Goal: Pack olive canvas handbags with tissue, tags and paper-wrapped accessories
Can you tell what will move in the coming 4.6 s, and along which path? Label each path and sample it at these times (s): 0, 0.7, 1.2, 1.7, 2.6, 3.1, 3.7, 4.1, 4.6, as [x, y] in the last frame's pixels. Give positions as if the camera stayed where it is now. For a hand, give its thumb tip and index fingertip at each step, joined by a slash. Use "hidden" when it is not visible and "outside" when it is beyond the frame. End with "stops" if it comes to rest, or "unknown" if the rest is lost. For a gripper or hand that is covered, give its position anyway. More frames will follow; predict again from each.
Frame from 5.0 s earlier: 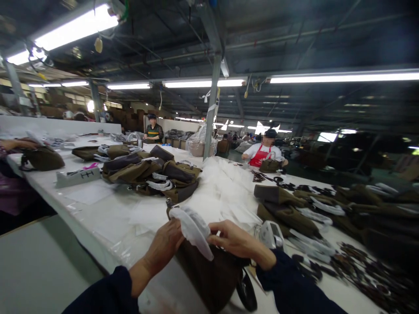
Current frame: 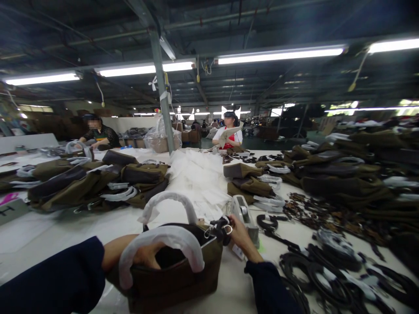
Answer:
olive canvas handbag with white-wrapped handles: [170, 273] [172, 268] [170, 269] [152, 274] [144, 255] [160, 267] [151, 281] [150, 291] [150, 293]
left hand: [165, 287]/[184, 260] [161, 271]/[172, 260] [144, 246]/[152, 242] [159, 208]/[160, 208] [139, 164]/[156, 164] [183, 207]/[184, 199] [176, 267]/[178, 263] [178, 264]/[177, 262] [179, 259]/[176, 265]
right hand: [225, 227]/[225, 224] [213, 221]/[210, 214] [220, 219]/[219, 212] [201, 247]/[203, 222] [213, 224]/[214, 208] [198, 238]/[198, 229] [194, 252]/[195, 244] [186, 273]/[186, 261] [184, 266]/[189, 262]

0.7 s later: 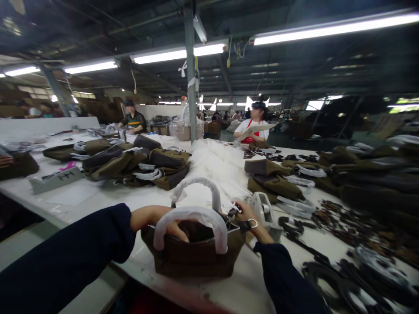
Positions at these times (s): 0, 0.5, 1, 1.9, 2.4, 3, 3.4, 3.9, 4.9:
olive canvas handbag with white-wrapped handles: [195, 247] [195, 248] [186, 248] [181, 230] [186, 243] [176, 253] [174, 261] stops
left hand: [191, 247]/[199, 240] [178, 222]/[183, 220] [192, 191]/[192, 191] [179, 147]/[194, 148] [213, 194]/[212, 187] [196, 247]/[198, 244] [199, 244]/[198, 243] [200, 241]/[197, 245] [202, 247]/[198, 248]
right hand: [235, 213]/[231, 206] [244, 212]/[243, 206] [231, 235]/[233, 212] [240, 216]/[240, 200] [221, 226]/[220, 217] [216, 237]/[217, 230] [206, 254]/[206, 243] [206, 248]/[209, 246] [266, 283]/[273, 294]

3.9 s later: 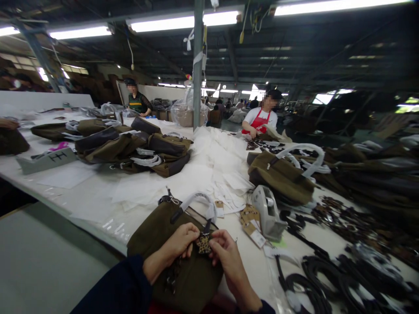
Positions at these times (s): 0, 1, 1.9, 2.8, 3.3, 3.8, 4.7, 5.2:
left hand: [204, 232]/[199, 236] [206, 239]/[201, 239] [204, 241]/[201, 240] [201, 241]/[198, 239] [201, 241]/[197, 238] [198, 244]/[197, 240] [200, 241]/[198, 237] [198, 240]/[197, 236]
right hand: [210, 240]/[213, 238] [268, 276]/[275, 287] [276, 290]/[283, 303] [230, 272]/[233, 280] [200, 249]/[197, 252] [210, 251]/[208, 254] [209, 244]/[206, 246] [210, 245]/[207, 245]

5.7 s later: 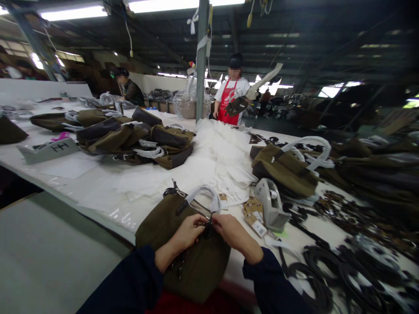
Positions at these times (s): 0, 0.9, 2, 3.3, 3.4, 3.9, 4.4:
right hand: [216, 226]/[214, 228] [209, 221]/[212, 225] [218, 234]/[217, 235] [213, 232]/[213, 231] [213, 232]/[213, 232] [228, 231]/[227, 233] [217, 222]/[219, 226]

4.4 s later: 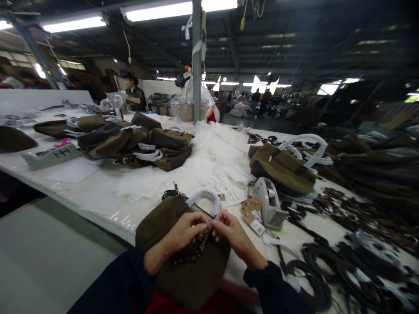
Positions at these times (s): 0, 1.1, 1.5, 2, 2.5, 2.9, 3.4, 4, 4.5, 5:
olive canvas handbag with white-wrapped handles: [184, 248] [184, 250] [185, 252] [189, 255] stops
left hand: [209, 227]/[209, 230] [213, 245]/[212, 230] [212, 244]/[219, 242] [212, 240]/[216, 236] [213, 237]/[217, 234] [214, 230]/[219, 229] [212, 230]/[216, 230] [212, 220]/[211, 224] [211, 219]/[210, 224] [217, 226]/[216, 227]
right hand: [212, 221]/[216, 225] [212, 221]/[213, 227] [213, 226]/[217, 233] [219, 242]/[219, 245] [223, 239]/[222, 241] [225, 235]/[223, 235] [221, 229]/[219, 228] [222, 222]/[217, 220] [219, 217]/[222, 220] [216, 219]/[211, 215]

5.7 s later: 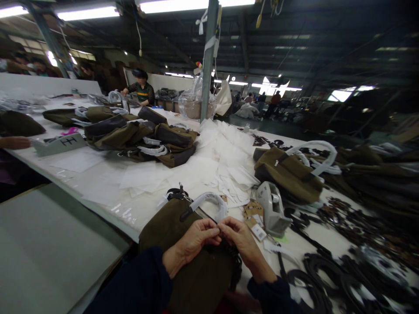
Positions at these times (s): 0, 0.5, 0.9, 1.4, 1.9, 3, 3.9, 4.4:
left hand: [220, 230]/[218, 233] [220, 227]/[218, 231] [220, 227]/[217, 234] [219, 226]/[216, 232] [218, 227]/[214, 233] [223, 247]/[218, 245] [203, 246]/[199, 246] [205, 245]/[204, 268]
right hand: [221, 224]/[220, 229] [222, 224]/[222, 229] [220, 225]/[221, 230] [220, 225]/[221, 229] [217, 228]/[219, 234] [227, 243]/[229, 246] [206, 254]/[207, 262] [211, 255]/[212, 263]

